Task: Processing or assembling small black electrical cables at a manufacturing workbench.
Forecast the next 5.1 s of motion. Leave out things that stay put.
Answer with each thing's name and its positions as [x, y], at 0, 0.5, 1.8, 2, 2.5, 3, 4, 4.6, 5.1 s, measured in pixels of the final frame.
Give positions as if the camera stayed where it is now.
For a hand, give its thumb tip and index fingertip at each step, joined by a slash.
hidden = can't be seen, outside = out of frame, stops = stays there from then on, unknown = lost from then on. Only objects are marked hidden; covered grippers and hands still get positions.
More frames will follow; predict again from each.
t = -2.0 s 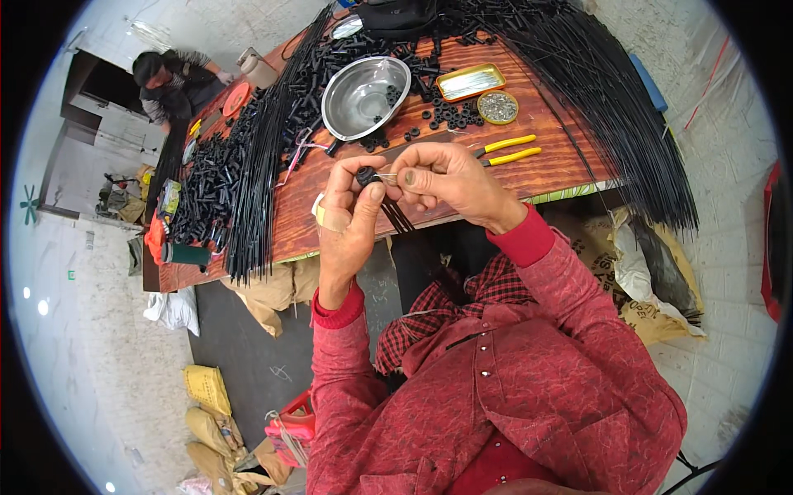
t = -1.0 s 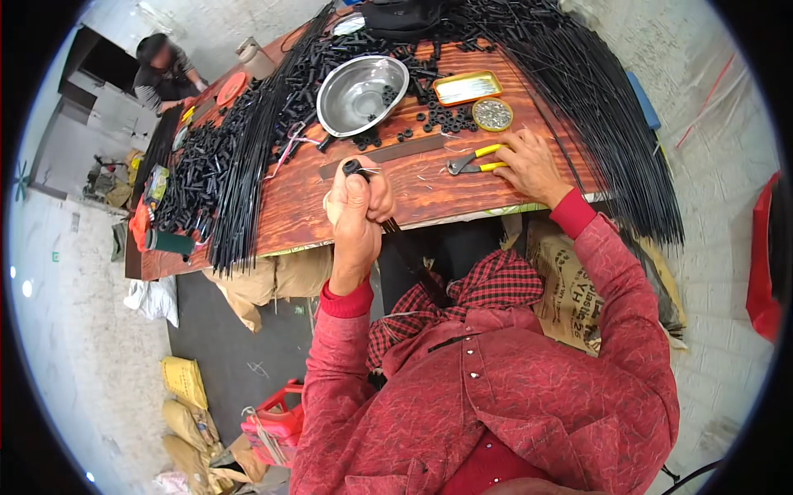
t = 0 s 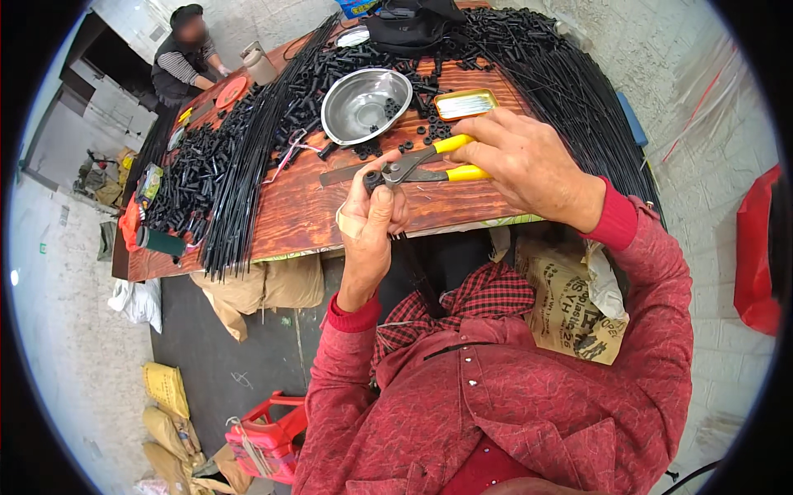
black rod bundle with round end cap: [408, 251] [404, 250] [414, 247] [415, 249] [412, 255] [410, 252] [415, 239] [413, 232] [424, 235]
yellow-handled cutting pliers: [446, 161] [443, 156] [463, 185] [465, 180] [458, 197] [462, 198] [482, 125] [482, 118] [492, 111]
left hand: [384, 184]/[394, 156] [384, 179]/[389, 154] [396, 188]/[414, 161] [393, 186]/[409, 157] [379, 196]/[405, 160] [363, 195]/[404, 158] [355, 182]/[390, 155] [359, 176]/[390, 153] [383, 175]/[412, 151]
right hand: [476, 172]/[465, 151] [485, 159]/[471, 139] [498, 212]/[504, 200] [489, 198]/[487, 167] [477, 201]/[489, 238] [479, 215]/[467, 219] [493, 137]/[497, 133] [488, 133]/[496, 129] [475, 123]/[475, 132]

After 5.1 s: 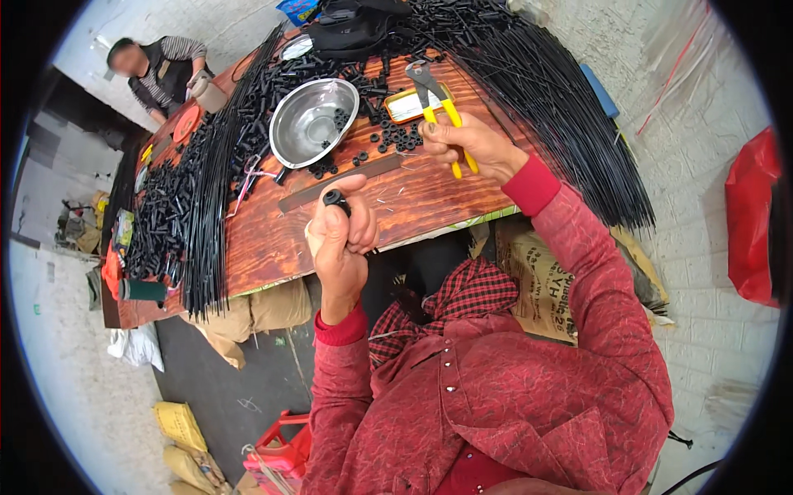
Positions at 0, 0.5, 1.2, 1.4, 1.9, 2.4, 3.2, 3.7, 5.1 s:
black rod bundle with round end cap: [382, 265] [386, 278] [391, 311] [391, 315] [384, 291] [391, 290] [390, 285] [393, 283] [386, 287]
yellow-handled cutting pliers: [440, 114] [404, 159] [418, 242] [427, 246] [411, 185] [403, 203] [396, 172] [399, 168] [423, 214]
left hand: [327, 209]/[358, 174] [353, 209]/[366, 184] [378, 216]/[379, 219] [386, 229]/[389, 230] [354, 219]/[363, 223] [362, 224]/[370, 218] [353, 227]/[362, 187] [355, 224]/[362, 182] [341, 228]/[360, 182]
right hand: [426, 127]/[428, 136] [383, 188]/[391, 190] [398, 248]/[400, 214] [403, 255]/[405, 223] [386, 224]/[380, 207] [384, 222]/[383, 207] [369, 208]/[377, 215] [371, 205]/[379, 213] [431, 227]/[433, 232]

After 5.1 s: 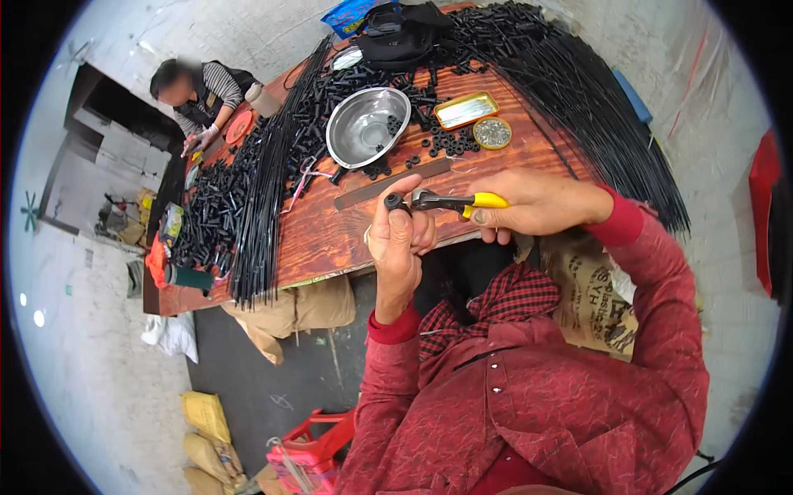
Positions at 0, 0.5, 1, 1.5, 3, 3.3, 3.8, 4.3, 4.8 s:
black rod bundle with round end cap: [436, 270] [442, 268] [444, 264] [445, 263] [436, 256] [442, 256] [444, 258] [434, 255] [418, 244]
yellow-handled cutting pliers: [471, 205] [465, 206] [465, 199] [461, 196] [456, 177] [458, 178] [454, 190] [471, 192] [493, 197]
left hand: [399, 212]/[415, 176] [398, 211]/[421, 189] [400, 206]/[422, 186] [406, 193]/[417, 173] [378, 197]/[407, 178] [388, 199]/[415, 185] [399, 198]/[417, 183] [370, 199]/[406, 164] [423, 240]/[428, 220]
right hand: [478, 217]/[480, 223] [475, 220]/[477, 233] [478, 211]/[488, 228] [475, 206]/[495, 211] [469, 193]/[480, 194] [477, 197]/[486, 195] [478, 203]/[484, 191] [472, 207]/[485, 220] [494, 207]/[502, 185]

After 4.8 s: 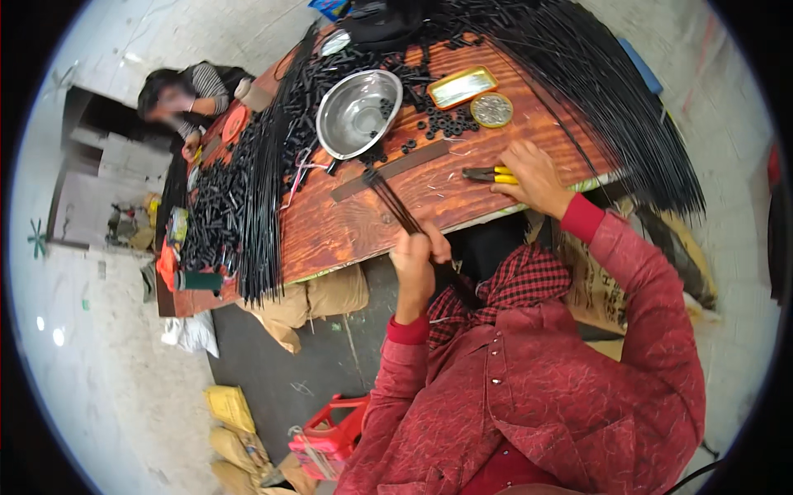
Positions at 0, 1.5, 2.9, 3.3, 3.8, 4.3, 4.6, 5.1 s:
bunch of thin black rods: hidden hidden hidden hidden hidden hidden [634, 65] outside
left hand: [423, 230]/[427, 209] [394, 209]/[402, 202] [402, 205]/[408, 201] stops
right hand: [500, 188]/[507, 164] [494, 180]/[506, 161] [618, 69]/[626, 73] [604, 71]/[618, 76] [613, 65]/[621, 67] [620, 63]/[626, 72] [622, 59]/[629, 69] outside/[616, 8]

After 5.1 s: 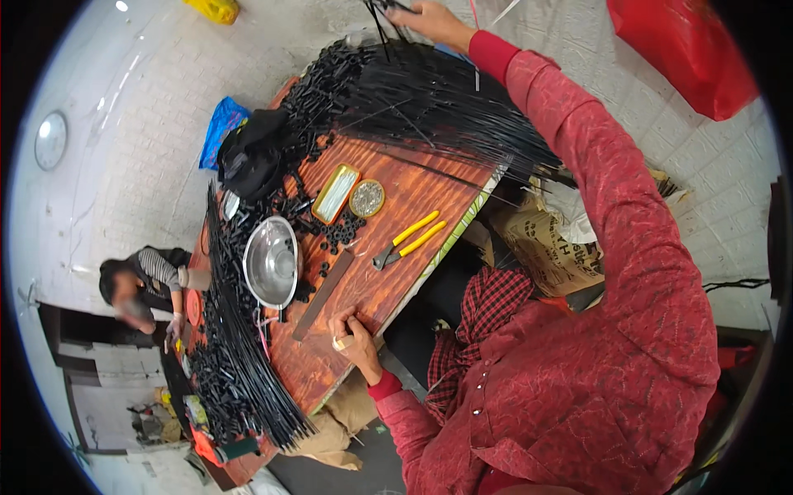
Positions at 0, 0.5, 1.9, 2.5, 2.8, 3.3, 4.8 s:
bunch of thin black rods: [403, 15] [329, 92] [385, 360] [425, 309] [413, 323] [417, 321] [425, 316]
left hand: [349, 319]/[353, 312] [349, 315]/[353, 310] [329, 378]/[318, 346] [404, 349]/[407, 337] [418, 333]/[433, 331] [410, 323]/[418, 324] [424, 315]/[423, 310]
right hand: [390, 17]/[407, 28] [310, 46]/[313, 62] [429, 354]/[437, 364] [451, 316]/[454, 327] [445, 330]/[457, 338] [445, 322]/[448, 336] [448, 317]/[452, 317]

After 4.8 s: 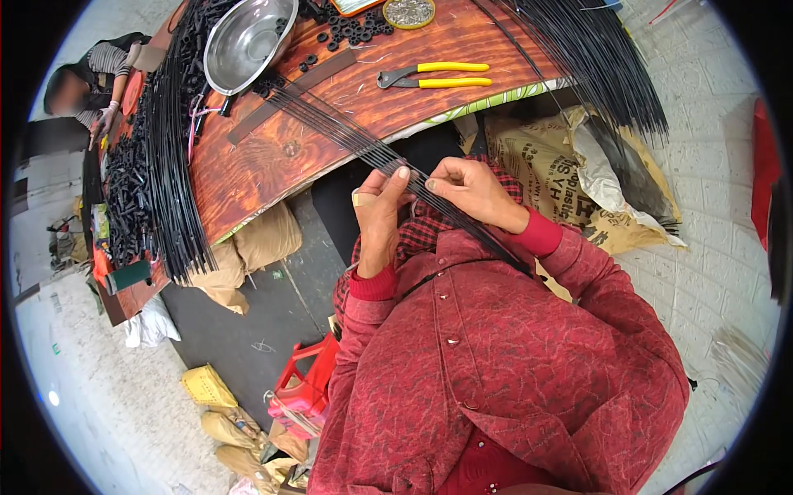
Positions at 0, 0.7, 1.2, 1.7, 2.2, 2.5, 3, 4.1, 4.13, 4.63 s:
bunch of thin black rods: [403, 171] [407, 171] [404, 168] [407, 172] [409, 171] [410, 172] [401, 158] [408, 152] [409, 153] [375, 195]
left hand: [404, 170]/[403, 162] [405, 171]/[407, 166] [404, 171]/[405, 164] [401, 170]/[403, 164] [402, 168]/[403, 163] [404, 170]/[404, 165] [400, 155]/[405, 145] [390, 195]/[381, 178] [376, 195]/[364, 176] [389, 184]/[398, 156]
right hand: [430, 186]/[432, 188] [435, 188]/[441, 188] [433, 185]/[438, 189] [438, 180]/[439, 186] [433, 177]/[440, 183] [432, 180]/[438, 187] [424, 172]/[422, 187] [439, 181]/[439, 197] [440, 182]/[440, 198] [423, 221]/[425, 237]

